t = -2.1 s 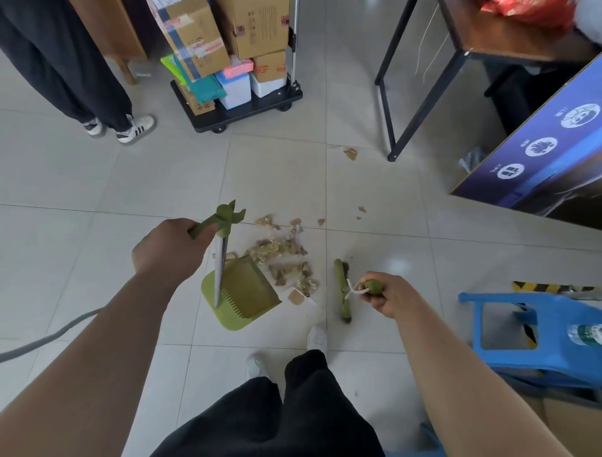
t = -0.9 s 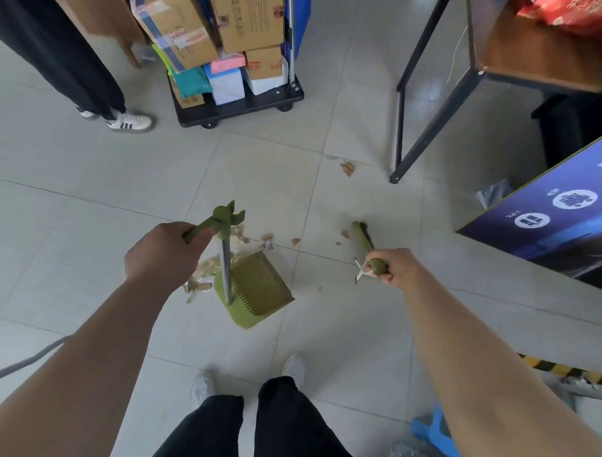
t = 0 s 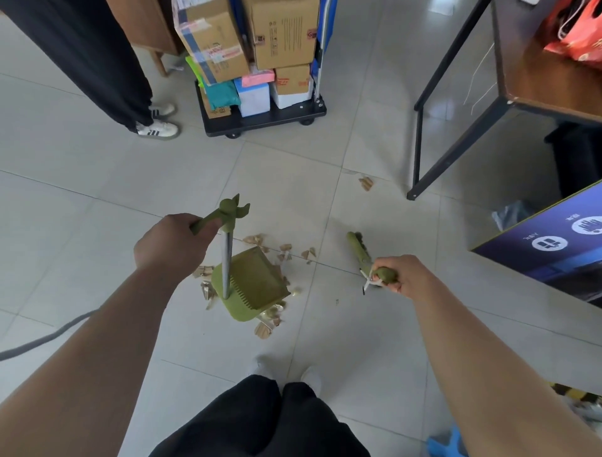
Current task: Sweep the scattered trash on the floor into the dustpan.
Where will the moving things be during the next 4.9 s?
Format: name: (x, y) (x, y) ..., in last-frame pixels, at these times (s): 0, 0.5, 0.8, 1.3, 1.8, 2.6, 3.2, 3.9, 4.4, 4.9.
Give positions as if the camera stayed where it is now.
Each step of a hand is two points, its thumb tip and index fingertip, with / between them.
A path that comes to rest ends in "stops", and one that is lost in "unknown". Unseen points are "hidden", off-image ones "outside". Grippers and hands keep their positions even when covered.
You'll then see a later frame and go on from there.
green long-handled dustpan: (245, 281) (241, 260) (289, 224) (340, 178) (313, 190) (247, 280) (238, 236) (217, 255) (185, 359) (154, 454)
green broom with metal shaft: (362, 258) (323, 244) (384, 203) (413, 158) (371, 146) (294, 223) (308, 157) (249, 183) (233, 267) (191, 276)
pile of cardboard and paper scraps: (273, 294) (273, 294) (273, 294) (273, 294) (273, 294) (273, 294) (273, 294) (273, 294) (249, 294) (231, 320)
left hand: (214, 215)/(199, 240) (219, 191)/(206, 219) (263, 163)/(251, 190) (305, 135)/(292, 161) (270, 157)/(267, 183) (179, 239)/(179, 270) (170, 209)/(177, 239) (135, 248)/(145, 277) (82, 360)/(101, 387) outside
right hand: (374, 274)/(375, 271) (360, 249)/(362, 251) (400, 212)/(402, 213) (417, 151)/(419, 148) (373, 152)/(372, 149) (324, 204)/(325, 203) (314, 167)/(313, 163) (268, 193)/(269, 192) (265, 246)/(263, 244) (216, 283)/(218, 279)

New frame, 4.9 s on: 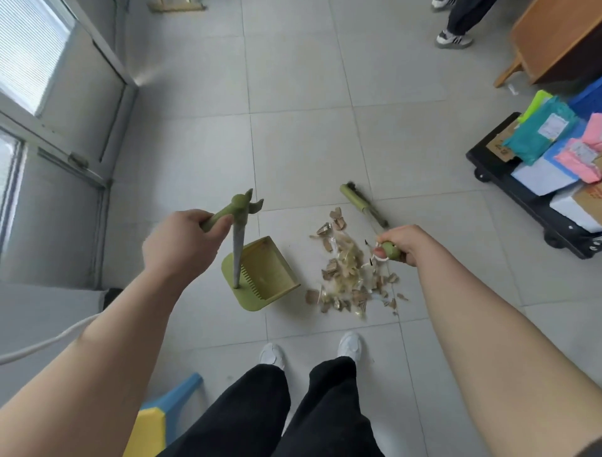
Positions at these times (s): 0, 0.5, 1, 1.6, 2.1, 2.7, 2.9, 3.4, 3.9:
green long-handled dustpan: (256, 270) (229, 296) (262, 326) (309, 414) (311, 401) (318, 401) (321, 409) (335, 417) (342, 416)
green broom with metal shaft: (371, 219) (346, 250) (367, 289) (425, 318) (402, 321) (398, 359) (405, 371) (437, 358) (422, 388)
pile of cardboard and paper scraps: (348, 273) (337, 283) (356, 316) (382, 342) (368, 343) (380, 381) (386, 394) (388, 390) (396, 403)
left hand: (226, 211)/(212, 237) (213, 236)/(201, 260) (243, 263)/(229, 285) (284, 351)/(264, 368) (283, 365)/(272, 384) (291, 344)/(282, 360) (297, 351)/(288, 367) (320, 368)/(303, 392) (328, 360)/(312, 384)
right hand: (376, 244)/(378, 243) (400, 290)/(391, 291) (448, 330)/(435, 329) (476, 360)/(470, 360) (447, 362)/(443, 364) (475, 400)/(462, 397) (498, 411)/(471, 395) (530, 412)/(509, 400) (495, 440)/(481, 437)

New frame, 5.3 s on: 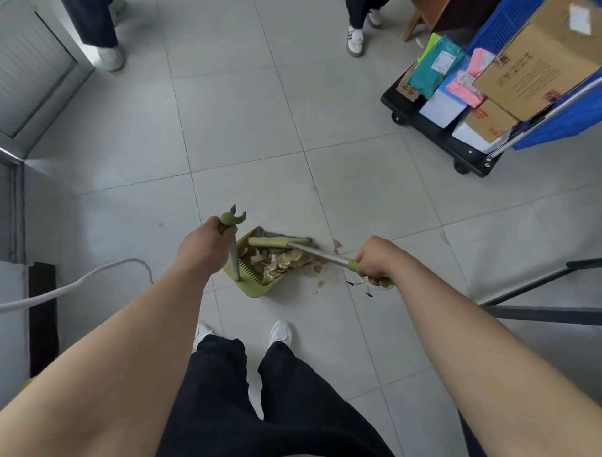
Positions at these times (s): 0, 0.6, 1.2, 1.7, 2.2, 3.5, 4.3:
green long-handled dustpan: (250, 267) (245, 273) (225, 270) (209, 271) (200, 279) (180, 280) (155, 272)
green broom with metal shaft: (315, 252) (348, 246) (331, 283) (263, 294) (309, 324) (286, 254) (211, 274)
pile of cardboard and paper scraps: (280, 260) (281, 266) (263, 267) (212, 277) (215, 283) (201, 273) (175, 268)
left hand: (230, 225)/(221, 236) (221, 233)/(210, 243) (215, 234)/(204, 241) (203, 240)/(192, 244) (197, 244)/(185, 245) (133, 250)/(132, 257) (125, 239)/(125, 247)
right hand: (367, 270)/(358, 271) (410, 275)/(401, 277) (354, 323)/(352, 321) (310, 349)/(300, 350) (339, 390)/(329, 381) (314, 293)/(318, 283) (258, 295)/(254, 300)

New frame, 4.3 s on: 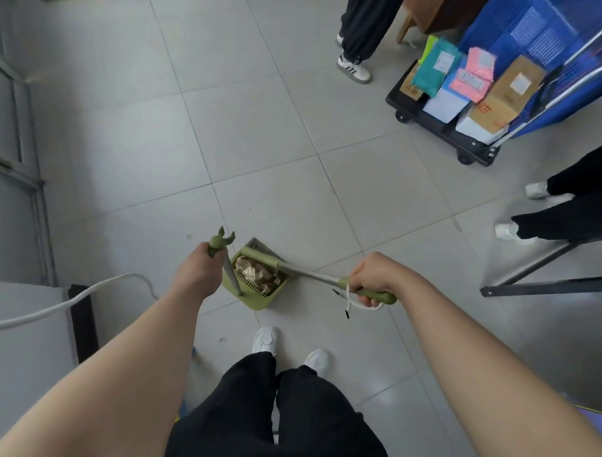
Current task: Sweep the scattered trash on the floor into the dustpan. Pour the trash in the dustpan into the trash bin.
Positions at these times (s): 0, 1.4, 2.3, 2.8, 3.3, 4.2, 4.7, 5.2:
green long-handled dustpan: (247, 277) (228, 280) (273, 287) (269, 273) (279, 216) (301, 75) outside outside
green broom with metal shaft: (309, 273) (315, 267) (335, 294) (329, 275) (348, 205) (378, 34) outside outside
pile of cardboard and paper scraps: (257, 273) (241, 272) (287, 284) (281, 272) (292, 210) (315, 65) outside outside
left hand: (219, 249)/(216, 257) (202, 259)/(195, 267) (254, 262)/(248, 261) (251, 237)/(245, 246) (246, 194)/(243, 206) (250, 20)/(253, 42) outside outside
right hand: (357, 288)/(353, 293) (372, 291)/(371, 289) (360, 326)/(358, 322) (369, 295)/(367, 295) (391, 229)/(392, 225) (420, 33)/(421, 26) outside outside

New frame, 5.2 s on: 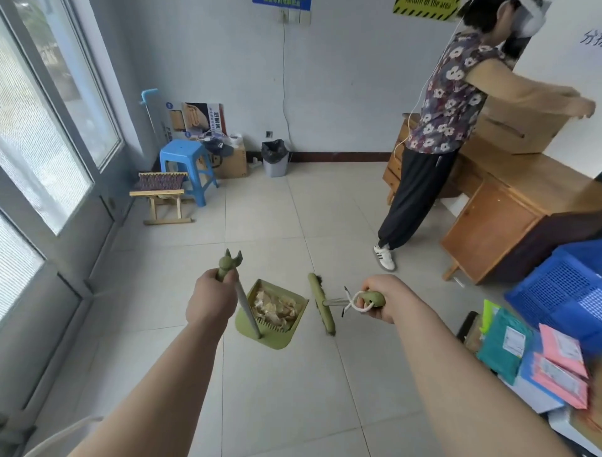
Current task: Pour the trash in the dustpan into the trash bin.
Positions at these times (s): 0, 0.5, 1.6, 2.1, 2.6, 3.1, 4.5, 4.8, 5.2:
green long-handled dustpan: (263, 315) (250, 231) (254, 122) (271, 112) (281, 99) (280, 89) stops
green broom with metal shaft: (333, 302) (302, 223) (286, 134) (298, 117) (303, 105) (296, 89) stops
pile of cardboard and paper scraps: (276, 308) (258, 237) (260, 134) (274, 122) (284, 107) (282, 95) (280, 102) stops
left hand: (230, 271)/(232, 281) (222, 196)/(224, 205) (237, 104)/(238, 110) (256, 92)/(256, 99) (259, 84)/(261, 91) (250, 83)/(252, 93) (258, 102)/(258, 104) stops
right hand: (370, 296)/(364, 293) (329, 215)/(323, 213) (301, 131)/(299, 130) (312, 113)/(310, 111) (315, 100)/(312, 100) (307, 87)/(305, 86) stops

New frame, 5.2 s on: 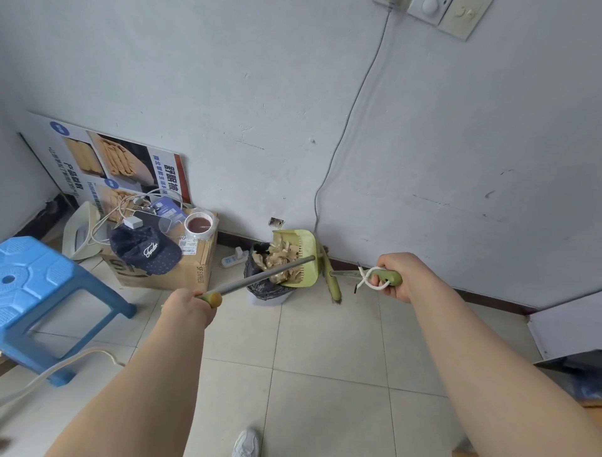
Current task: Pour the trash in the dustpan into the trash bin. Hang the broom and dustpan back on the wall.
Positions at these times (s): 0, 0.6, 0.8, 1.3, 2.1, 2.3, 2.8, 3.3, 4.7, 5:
green long-handled dustpan: (294, 261) (296, 256) (298, 256) (299, 254) (294, 262) (280, 286) (295, 324) (405, 304) (475, 203) (481, 197)
green broom with metal shaft: (343, 273) (344, 272) (345, 272) (349, 274) (355, 294) (365, 306) (429, 318) (510, 279) (544, 165) (534, 165)
pile of cardboard and paper scraps: (278, 260) (276, 265) (271, 270) (262, 283) (262, 283) (262, 283) hidden hidden hidden hidden
left hand: (197, 294)/(199, 290) (190, 291)/(194, 286) (192, 295)/(193, 292) (191, 296)/(195, 294) (165, 252)/(173, 242) (178, 200)/(189, 220) (331, 228)/(307, 243) (459, 232)/(444, 234) (548, 169)/(521, 164) (548, 163)/(524, 158)
right hand: (385, 273)/(380, 269) (386, 272)/(382, 268) (387, 271)/(382, 268) (391, 275)/(386, 272) (407, 296)/(400, 292) (421, 307)/(417, 304) (503, 313)/(504, 313) (593, 250)/(577, 244) outside outside

